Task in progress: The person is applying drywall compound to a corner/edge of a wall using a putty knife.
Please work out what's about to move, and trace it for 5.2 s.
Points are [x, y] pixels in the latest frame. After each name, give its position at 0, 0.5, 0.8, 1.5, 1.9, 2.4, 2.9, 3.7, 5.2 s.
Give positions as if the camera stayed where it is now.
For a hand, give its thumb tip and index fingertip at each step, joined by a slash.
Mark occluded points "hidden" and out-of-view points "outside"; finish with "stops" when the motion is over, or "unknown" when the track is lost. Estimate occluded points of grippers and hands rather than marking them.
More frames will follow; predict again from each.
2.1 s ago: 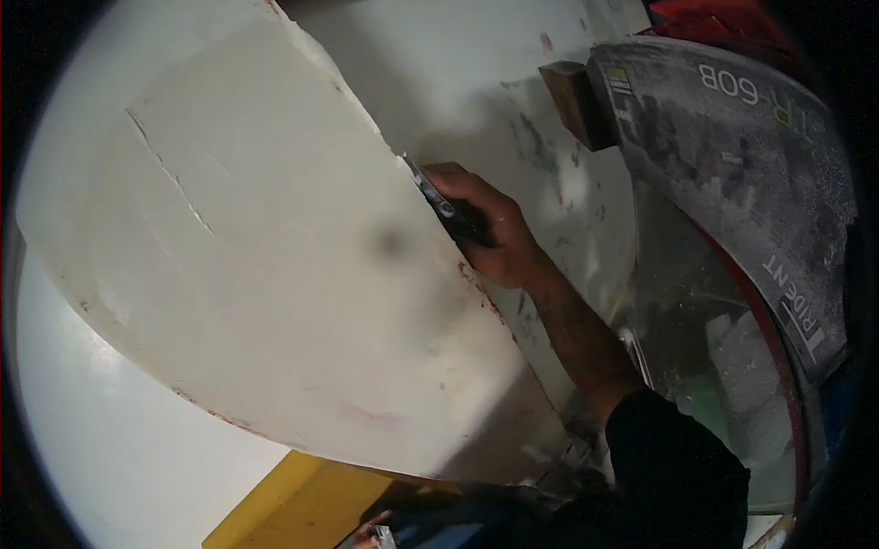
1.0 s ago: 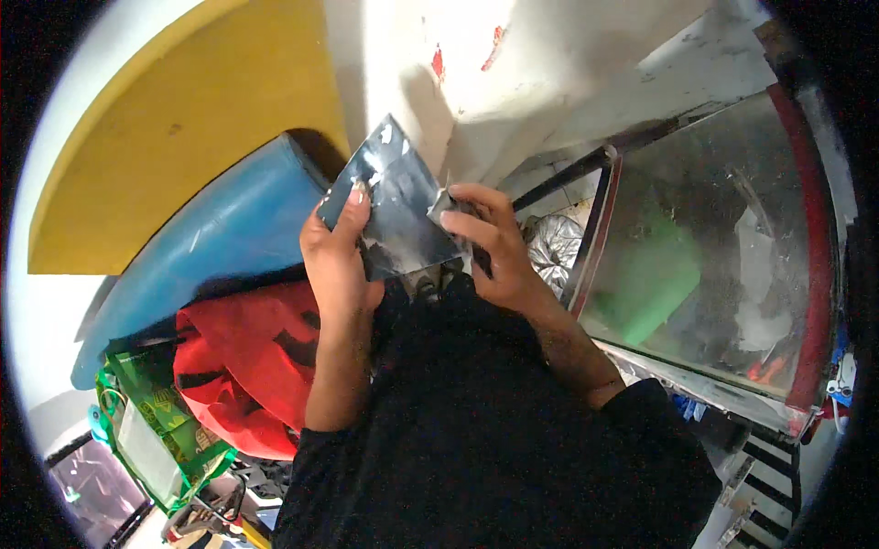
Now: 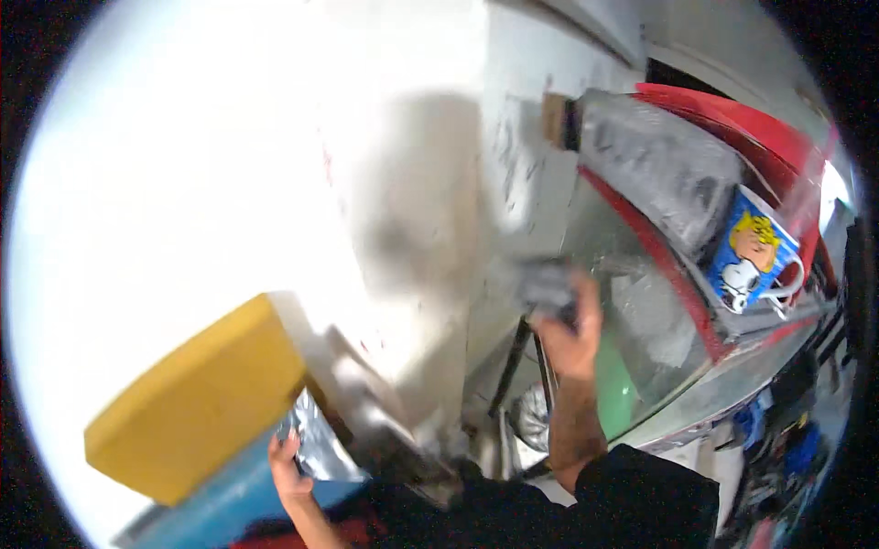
dark metal putty scraper: [547, 288] outside outside [488, 68] [488, 103] [487, 153] [555, 246] [582, 289] [514, 7]
shiny metal putty scraper: [317, 442] [291, 432] [287, 430] [288, 444] [289, 450] [289, 452] [327, 439] [322, 419] [306, 426]
left hand: [294, 431]/[293, 418] [278, 428]/[287, 407] [275, 428]/[283, 408] [278, 429]/[283, 406] [281, 427]/[290, 404] [280, 431]/[288, 406] [305, 431]/[299, 417] [301, 410]/[298, 396] [298, 434]/[305, 410]
right hand: [538, 319]/[551, 265] [504, 17]/outside [480, 16]/outside [486, 105]/[492, 42] [485, 141]/[493, 80] [481, 175]/[486, 132] [527, 279]/[561, 241] [565, 286]/[569, 243] [526, 41]/outside

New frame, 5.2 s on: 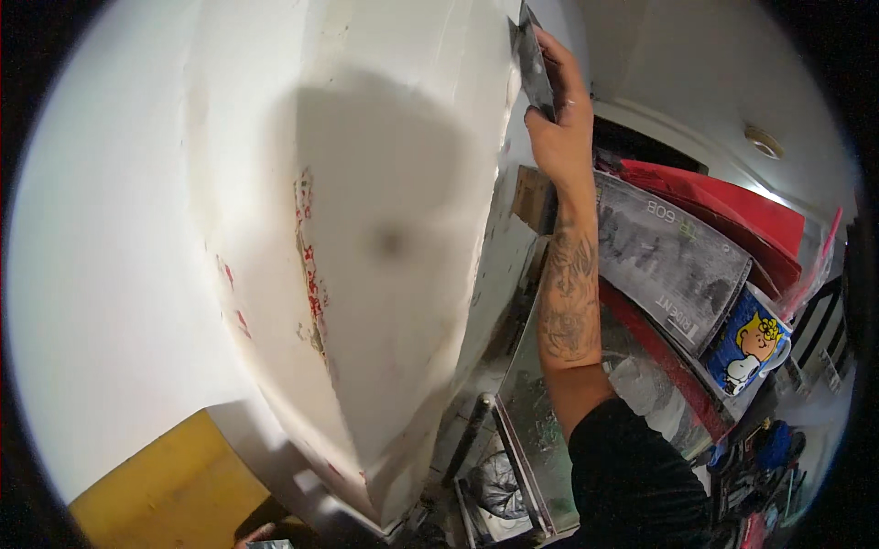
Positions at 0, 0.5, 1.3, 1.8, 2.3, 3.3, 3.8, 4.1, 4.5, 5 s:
dark metal putty scraper: [534, 66] [531, 94] [524, 164] [520, 201] [505, 236] [491, 347] [410, 537] [470, 424] [566, 136] [497, 46]
shiny metal putty scraper: [271, 544] outside outside outside outside outside outside outside [252, 546] outside
left hand: outside/[264, 524] outside/[265, 528] outside/[259, 532] outside/[258, 533] outside/[256, 535] outside/[248, 526] outside/[312, 536] outside [233, 536]/[224, 510] [237, 546]/[234, 512]
right hand: [536, 110]/[532, 29] [533, 140]/[536, 63] [522, 201]/[524, 131] [518, 228]/[520, 168] [504, 260]/[496, 204] [468, 386]/[480, 341] outside/[400, 522] outside/[392, 548] [551, 170]/[597, 118] [482, 92]/[515, 25]

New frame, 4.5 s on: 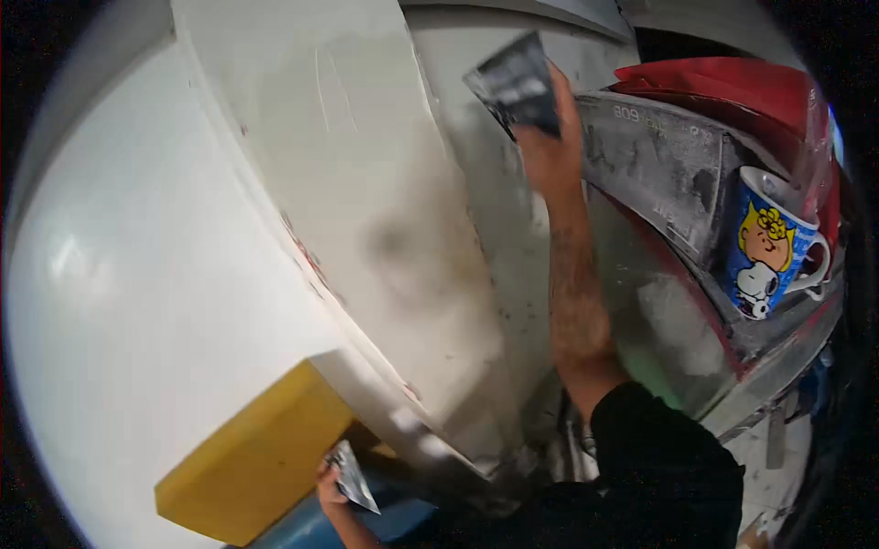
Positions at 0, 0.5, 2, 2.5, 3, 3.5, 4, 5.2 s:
dark metal putty scraper: [516, 85] [431, 39] [485, 229] [571, 343] [555, 222] [504, 57] [439, 42] [482, 139]
shiny metal putty scraper: [352, 478] [349, 484] [345, 492] [383, 486] [424, 480] [365, 466] [362, 473] [365, 481]
left hand: [336, 468]/[333, 449] [335, 473]/[340, 448] [333, 476]/[335, 451] [361, 477]/[352, 459] [393, 483]/[388, 467] [348, 455]/[347, 438] [347, 468]/[356, 446] [348, 473]/[352, 450]
right hand: [518, 119]/[536, 57] [440, 78]/[434, 14] [492, 254]/[479, 207] [577, 372]/[583, 327] [489, 478]/[466, 460] [535, 91]/[498, 20] [468, 50]/[408, 14] [506, 160]/[457, 120]

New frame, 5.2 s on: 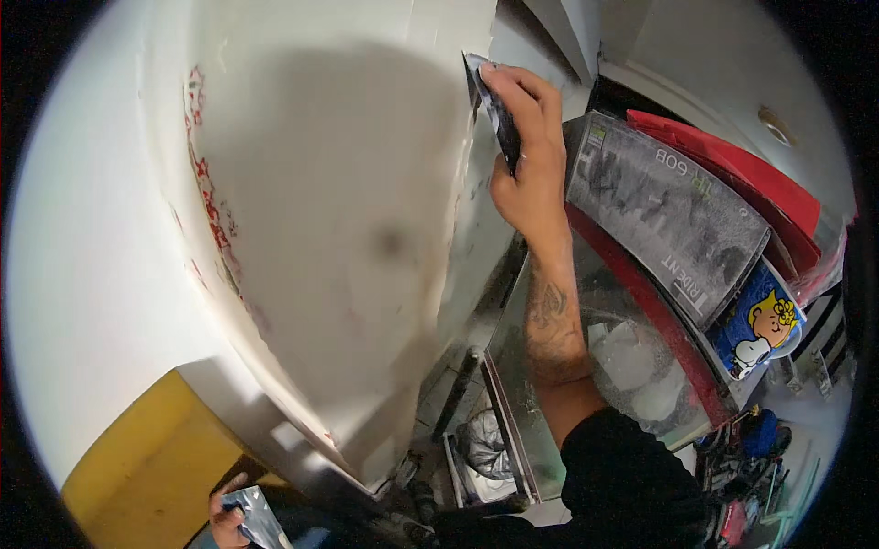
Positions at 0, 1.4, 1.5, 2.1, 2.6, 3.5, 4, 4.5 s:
dark metal putty scraper: [494, 110] [473, 261] [473, 267] [401, 521] [467, 434] [502, 9] [456, 131] [445, 227]
shiny metal putty scraper: [257, 519] [259, 527] [258, 526] [339, 522] [264, 538] [246, 528] [243, 531] [239, 531]
left hand: [237, 512]/[232, 477] [236, 515]/[231, 477] [235, 515]/[229, 476] [309, 524]/[300, 509] [244, 532]/[231, 504] [230, 511]/[225, 475] [226, 514]/[224, 475] [223, 515]/[220, 476]
right hand: [502, 147]/[485, 73] [474, 298]/[463, 245] [475, 305]/[464, 254] [413, 535]/[383, 502] [467, 458]/[437, 423] [486, 53]/outside [447, 190]/[467, 100] [439, 263]/[446, 200]

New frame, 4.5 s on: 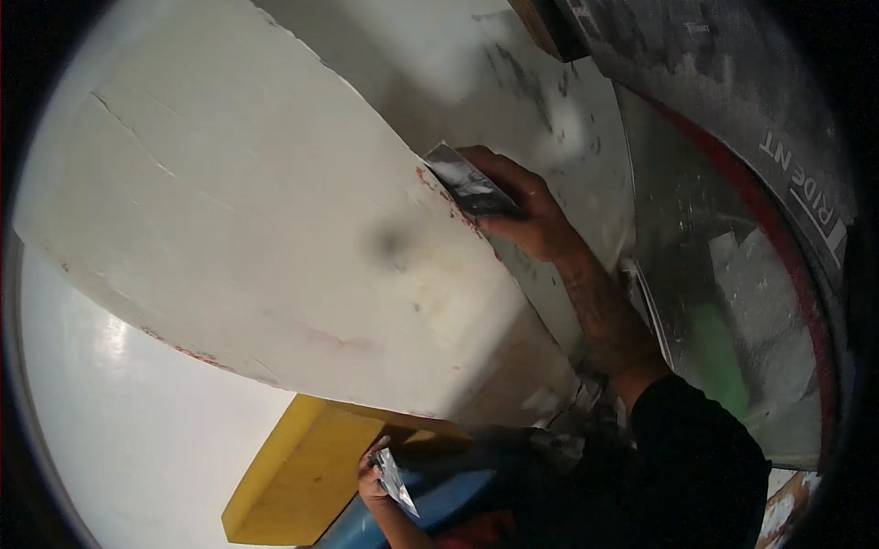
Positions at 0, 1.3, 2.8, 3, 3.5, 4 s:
dark metal putty scraper: [467, 183] [523, 470] [179, 86] [180, 96] [206, 153] [229, 226]
shiny metal putty scraper: [394, 480] [431, 478] hidden [424, 472] stops
left hand: [379, 470]/[384, 437] [407, 476]/[403, 458] unknown
right hand: [482, 220]/[450, 156] [551, 451]/[513, 446] [258, 71]/[131, 88] [263, 71]/[131, 97] [296, 160]/[153, 159] [311, 224]/[173, 232]

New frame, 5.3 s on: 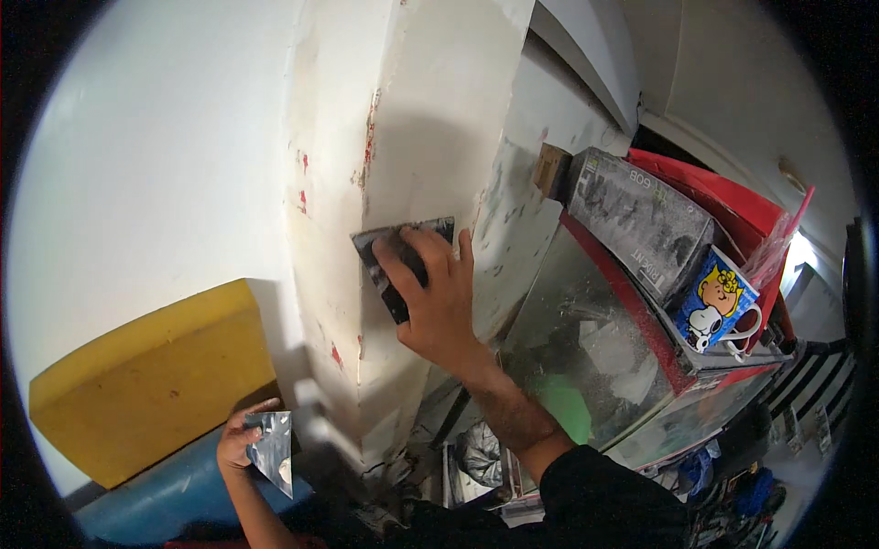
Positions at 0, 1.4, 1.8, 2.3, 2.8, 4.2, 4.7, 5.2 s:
dark metal putty scraper: [398, 261] [405, 273] [528, 45] [468, 146] [426, 281] [542, 78] [490, 78] [475, 158]
shiny metal putty scraper: [272, 447] [270, 448] [269, 448] [271, 448] [258, 456] [244, 440] [243, 445] [244, 450]
left hand: [259, 433]/[272, 402] [257, 433]/[270, 400] [257, 431]/[268, 399] [258, 433]/[269, 401] [248, 438]/[258, 405] [233, 422]/[237, 398] [235, 431]/[243, 401] [236, 432]/[244, 402]
right hand: [407, 294]/[379, 245] [413, 297]/[395, 244] [537, 79]/[528, 17] [472, 186]/[461, 125] [431, 310]/[416, 273] [542, 108]/[555, 49] [492, 109]/[487, 54] [474, 185]/[463, 143]

